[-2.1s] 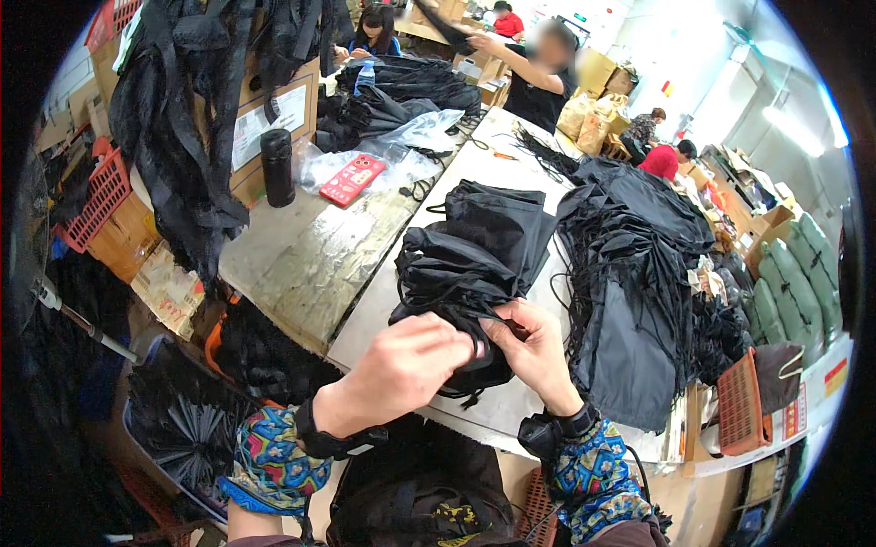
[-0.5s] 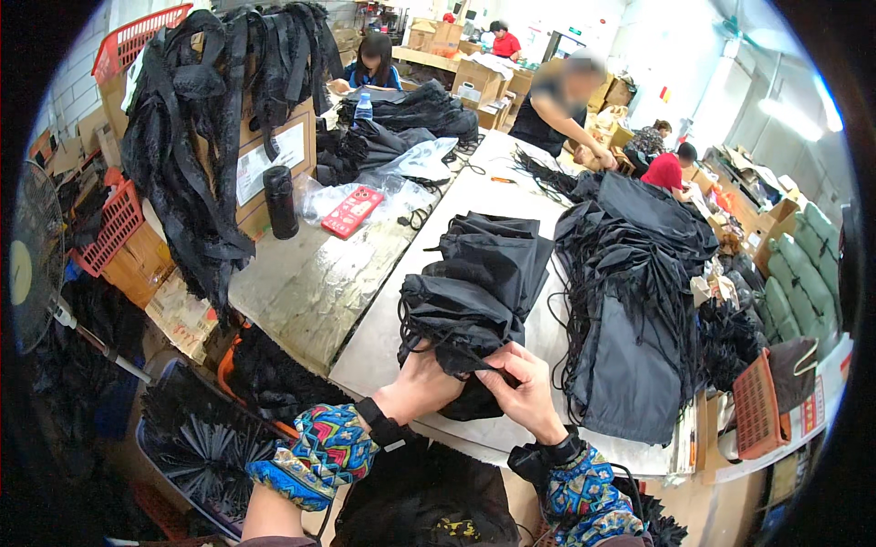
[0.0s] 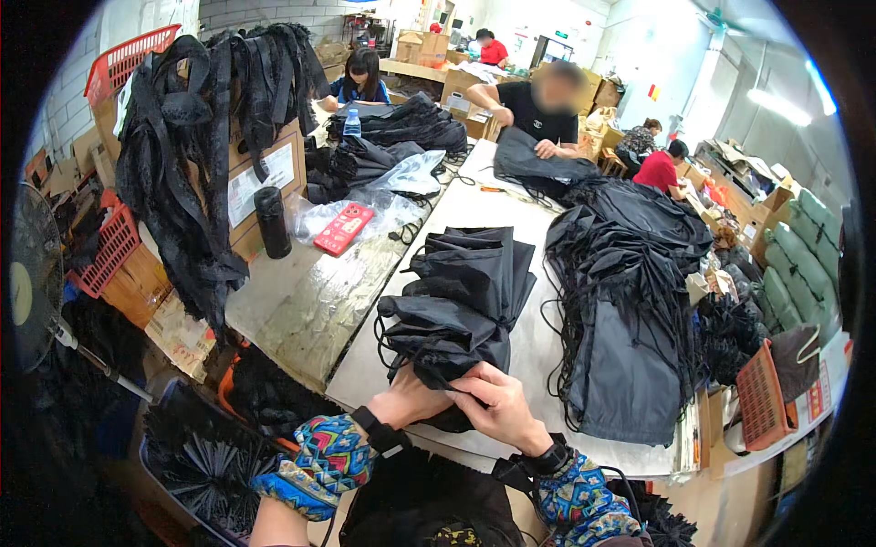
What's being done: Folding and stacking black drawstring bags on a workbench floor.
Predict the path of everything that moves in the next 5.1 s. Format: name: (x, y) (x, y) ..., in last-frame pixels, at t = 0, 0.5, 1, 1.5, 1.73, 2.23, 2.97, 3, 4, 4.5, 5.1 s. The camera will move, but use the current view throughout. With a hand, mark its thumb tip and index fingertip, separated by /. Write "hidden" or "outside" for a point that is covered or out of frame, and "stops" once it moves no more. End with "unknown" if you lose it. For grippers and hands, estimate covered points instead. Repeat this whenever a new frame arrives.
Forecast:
tied bundle of black drawstring bags: (457, 315) (459, 311) (455, 313) (457, 312) (461, 309) (459, 307) (438, 308) (439, 310) (437, 321) (433, 320) (428, 318)
left hand: (464, 380)/(468, 368) (425, 411)/(432, 388) (474, 411)/(470, 402) (457, 412)/(455, 398) (451, 393)/(457, 384) (433, 412)/(442, 412) (458, 411)/(461, 385) (455, 413)/(458, 390) (475, 451)/(473, 439) (440, 433)/(438, 405) (435, 438)/(430, 412)
right hand: (455, 394)/(455, 383) (480, 381)/(482, 374) (471, 388)/(472, 380) (459, 390)/(460, 381) (456, 387)/(457, 376) (451, 381)/(453, 371) (442, 389)/(445, 381) (443, 388)/(446, 379) (449, 387)/(452, 380) (412, 402)/(414, 392) (408, 397)/(409, 388)

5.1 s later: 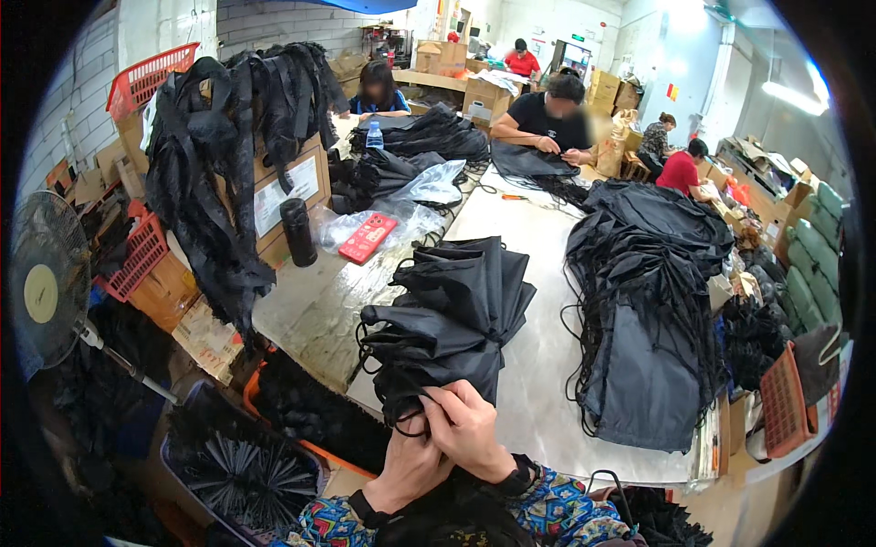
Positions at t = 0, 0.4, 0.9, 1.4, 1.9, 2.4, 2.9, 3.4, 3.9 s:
left hand: (452, 440)/(448, 414) (453, 438)/(463, 412) (456, 427)/(462, 399) (447, 438)/(445, 413) (459, 428)/(461, 415) (436, 434)/(437, 417) (398, 405)/(389, 378) (454, 423)/(462, 401) (460, 408)/(469, 393)
right hand: (426, 398)/(427, 389) (431, 400)/(432, 392) (433, 405)/(431, 394) (447, 389)/(447, 376) (444, 396)/(445, 385) (449, 384)/(448, 373) (479, 396)/(464, 375) (485, 404)/(495, 379) (469, 407)/(463, 398)

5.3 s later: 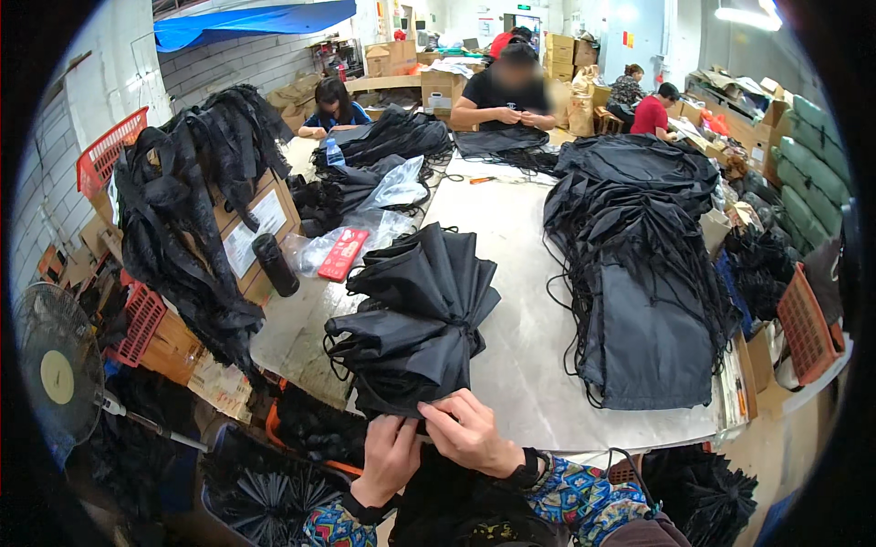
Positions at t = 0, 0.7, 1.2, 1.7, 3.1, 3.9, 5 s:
tied bundle of black drawstring bags: (415, 317) (417, 321) (420, 322) (418, 324) (494, 328) (482, 334) (475, 330)
left hand: (415, 435)/(416, 417) (439, 410)/(444, 387) (434, 429)/(444, 412) (406, 383)/(393, 364) (440, 407)/(440, 390) (482, 430)/(477, 408) (467, 383)/(464, 366)
right hand: (432, 421)/(425, 405) (434, 420)/(421, 410) (443, 411)/(431, 401) (430, 427)/(420, 416) (543, 348)/(527, 345) (536, 369)/(529, 355) (478, 401)/(501, 360)

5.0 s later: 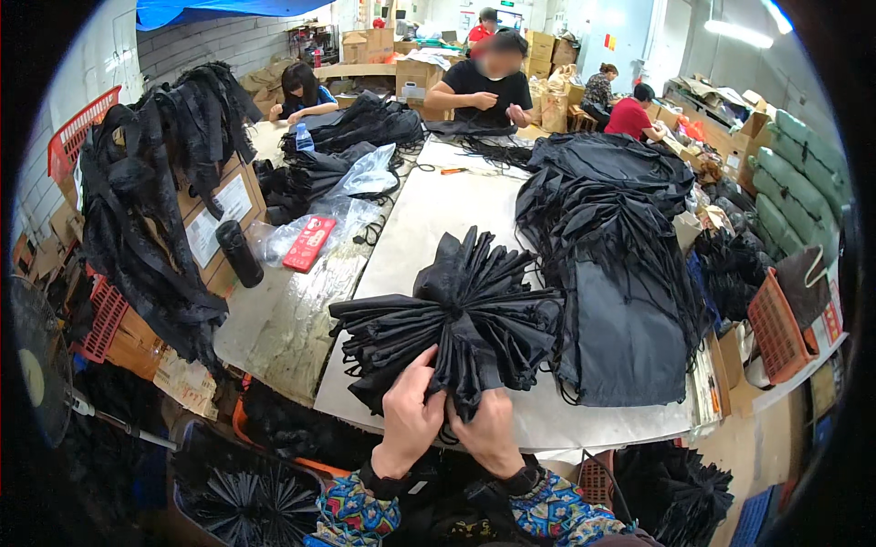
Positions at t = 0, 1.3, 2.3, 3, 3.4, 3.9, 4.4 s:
tied bundle of black drawstring bags: (450, 324) (438, 331) (441, 333) (446, 328) (445, 327) (428, 337) (432, 342)
left hand: (443, 380)/(439, 362) (442, 396)/(442, 381) (326, 362)/(338, 342) (371, 382)/(366, 362) (404, 413)/(339, 351) (349, 386)/(321, 329) (351, 402)/(336, 344)
right hand: (453, 398)/(476, 356) (469, 325)/(447, 300) (498, 337)/(497, 294) (492, 386)/(504, 350) (444, 436)/(465, 379) (496, 393)/(496, 379) (479, 375)/(488, 361)

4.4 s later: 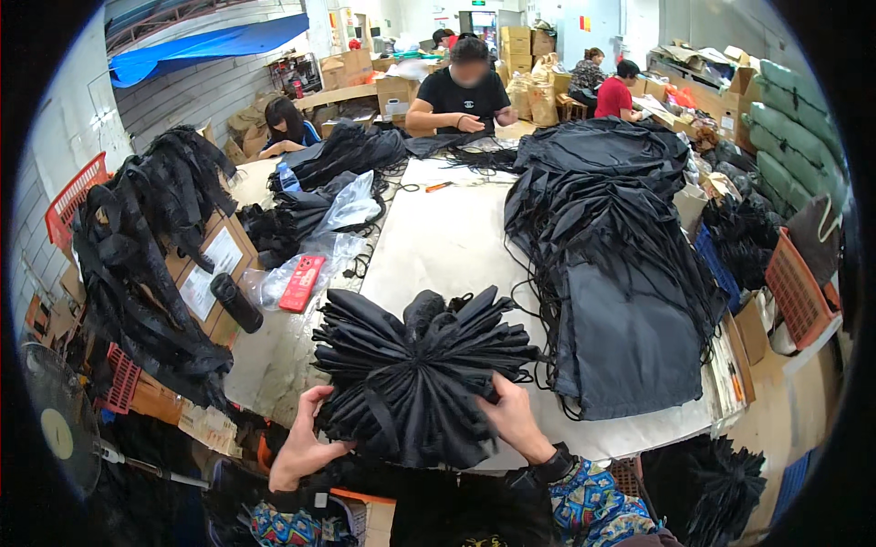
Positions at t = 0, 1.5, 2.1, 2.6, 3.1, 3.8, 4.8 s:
tied bundle of black drawstring bags: (419, 372) (428, 383) (420, 390) (433, 386) (242, 427) outside (279, 525)
left hand: (346, 438)/(325, 384) (423, 386)/(427, 345) (425, 377)/(423, 341) (447, 386)/(427, 355) (206, 475)/(194, 438) outside outside
right hand: (473, 399)/(482, 383) (485, 389)/(497, 367) (508, 357)/(505, 347) (543, 376)/(533, 359) (491, 380)/(485, 368) (472, 396)/(469, 389) (485, 396)/(484, 387)

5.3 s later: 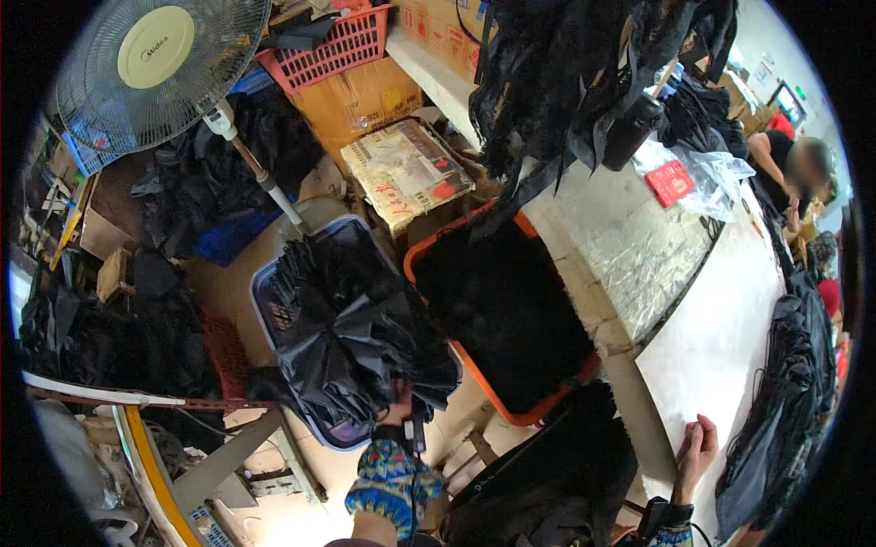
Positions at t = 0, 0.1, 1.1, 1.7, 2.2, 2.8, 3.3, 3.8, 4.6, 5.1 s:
tied bundle of black drawstring bags: (356, 353) (377, 361) (405, 342) (412, 346) (532, 408) (532, 408) (532, 408) hidden hidden hidden
long black fabric strip: hidden hidden hidden hidden hidden hidden (588, 87) (653, 135) (737, 149) (692, 231)
left hand: (421, 386)/(423, 378) (433, 410)/(441, 408) (379, 327)/(376, 324) (383, 343)/(374, 326) (457, 366)/(450, 355) (696, 380)/(701, 368) (598, 96)/(580, 85) (645, 119)/(644, 127) (725, 162)/(743, 133) (639, 174)/(637, 170)
right hand: (708, 430)/(708, 423) (712, 434)/(712, 427) (700, 440)/(701, 433) (697, 441)/(696, 436) (693, 449)/(695, 438) (696, 493)/(711, 482) (708, 457)/(715, 442) (664, 154)/(663, 144) (742, 144)/(726, 137) (736, 302)/(727, 320)

